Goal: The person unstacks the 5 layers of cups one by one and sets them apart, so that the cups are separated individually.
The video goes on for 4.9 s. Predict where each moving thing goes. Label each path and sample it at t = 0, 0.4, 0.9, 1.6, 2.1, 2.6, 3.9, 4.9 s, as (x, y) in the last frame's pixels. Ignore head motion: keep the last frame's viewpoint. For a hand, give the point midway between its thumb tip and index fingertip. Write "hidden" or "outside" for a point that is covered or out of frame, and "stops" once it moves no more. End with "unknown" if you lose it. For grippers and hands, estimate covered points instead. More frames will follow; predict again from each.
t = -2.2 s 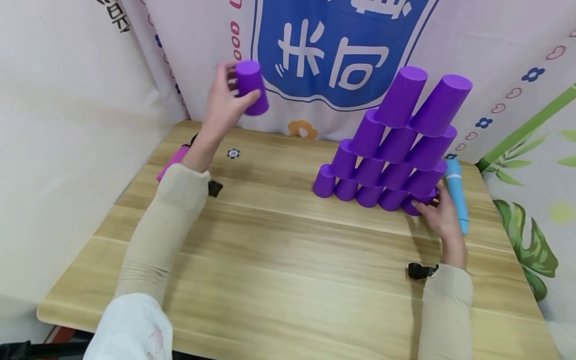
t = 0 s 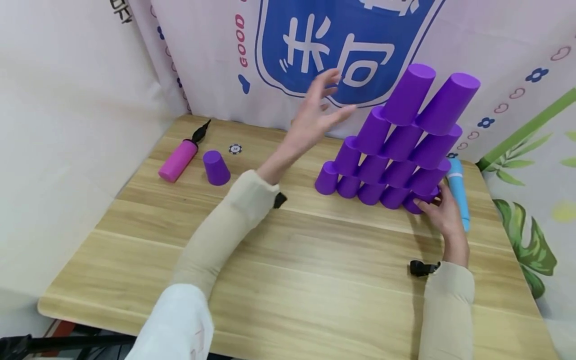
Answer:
purple plastic cup: (409, 95) (409, 95) (413, 93) (353, 71) (269, 123) (252, 154) (250, 158) (250, 158)
left hand: (338, 91) (396, 78) (406, 87) (345, 67) (262, 119) (242, 149) (391, 83) (447, 93)

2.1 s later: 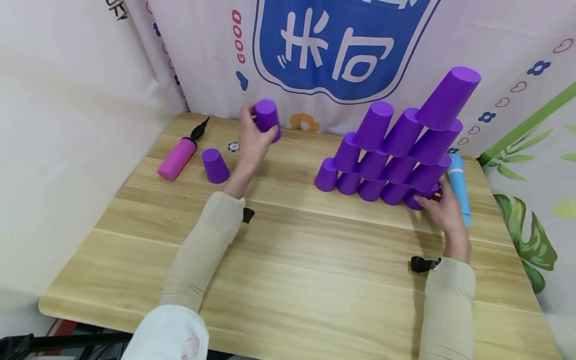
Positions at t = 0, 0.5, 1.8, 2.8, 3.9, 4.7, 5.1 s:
purple plastic cup: (267, 120) (251, 151) stops
purple plastic cup: (449, 98) (449, 98) (449, 98) (453, 96) (302, 89) (279, 147) (281, 144)
left hand: (260, 116) (240, 147) (391, 78) (448, 88) (294, 82) (271, 143) (275, 134)

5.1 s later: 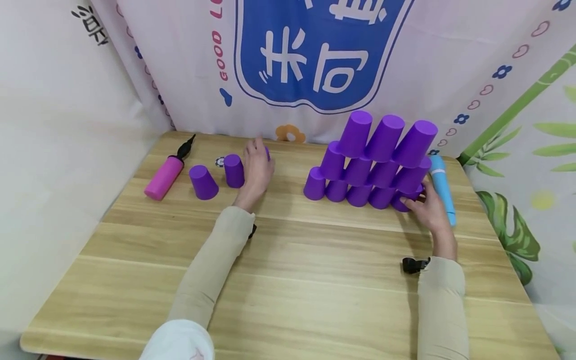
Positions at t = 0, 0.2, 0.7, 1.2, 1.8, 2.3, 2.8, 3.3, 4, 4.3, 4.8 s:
purple plastic cup: (355, 133) (355, 133) (355, 133) (355, 133) (292, 137) (244, 164) (230, 182) (226, 187) stops
left hand: (260, 146) (281, 132) (348, 119) (351, 125) (289, 129) (237, 158) (222, 175) (218, 181) (229, 162) (305, 132) (375, 122)

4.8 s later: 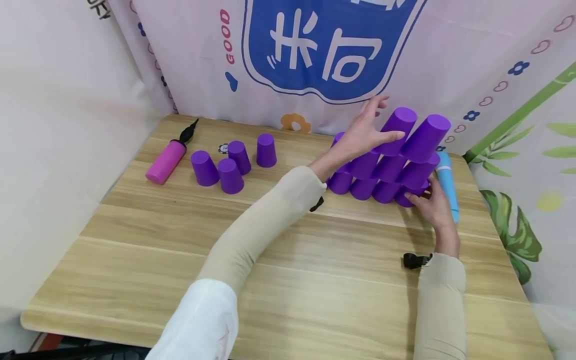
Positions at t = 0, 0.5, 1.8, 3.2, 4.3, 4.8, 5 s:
purple plastic cup: (395, 130) (397, 128) (296, 136) (260, 169) (264, 172) stops
left hand: (388, 115) (393, 120) (288, 131) (252, 164) (405, 118) (423, 127) (426, 129)

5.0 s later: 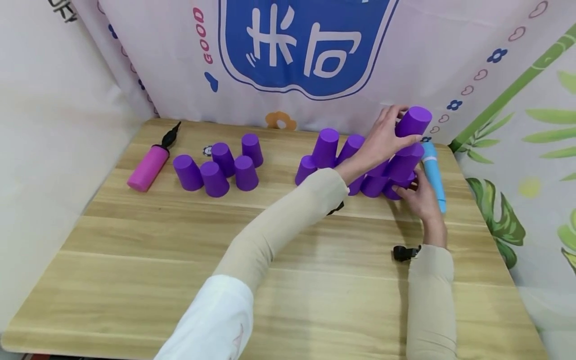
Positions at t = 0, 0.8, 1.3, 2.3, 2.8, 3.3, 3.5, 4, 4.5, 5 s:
purple plastic cup: (411, 128) (347, 127) (236, 152) (194, 194) (194, 194) (190, 196) stops
purple plastic cup: (325, 148) (325, 148) (325, 148) (325, 148) (325, 148) (325, 148) (325, 148) (326, 146) (302, 146) (251, 167)
left hand: (407, 122) (342, 124) (231, 149) (181, 188) (175, 176) (292, 140) (314, 135) (322, 139) (297, 142) (245, 161)

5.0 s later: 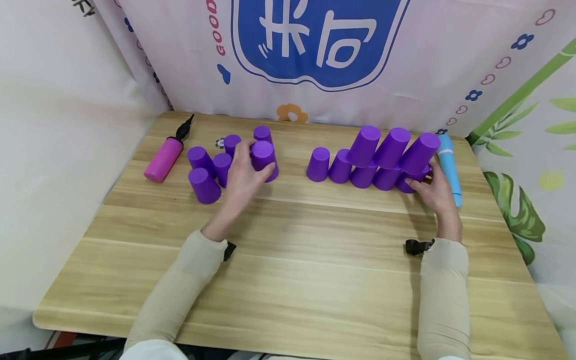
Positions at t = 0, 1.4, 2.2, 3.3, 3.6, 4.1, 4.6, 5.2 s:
purple plastic cup: (264, 159) (248, 184) stops
purple plastic cup: (364, 146) (364, 146) (368, 143) (223, 182) (219, 193) (220, 197) stops
left hand: (258, 153) (315, 143) (365, 135) (220, 176) (211, 185) (210, 189) (281, 170) (384, 134)

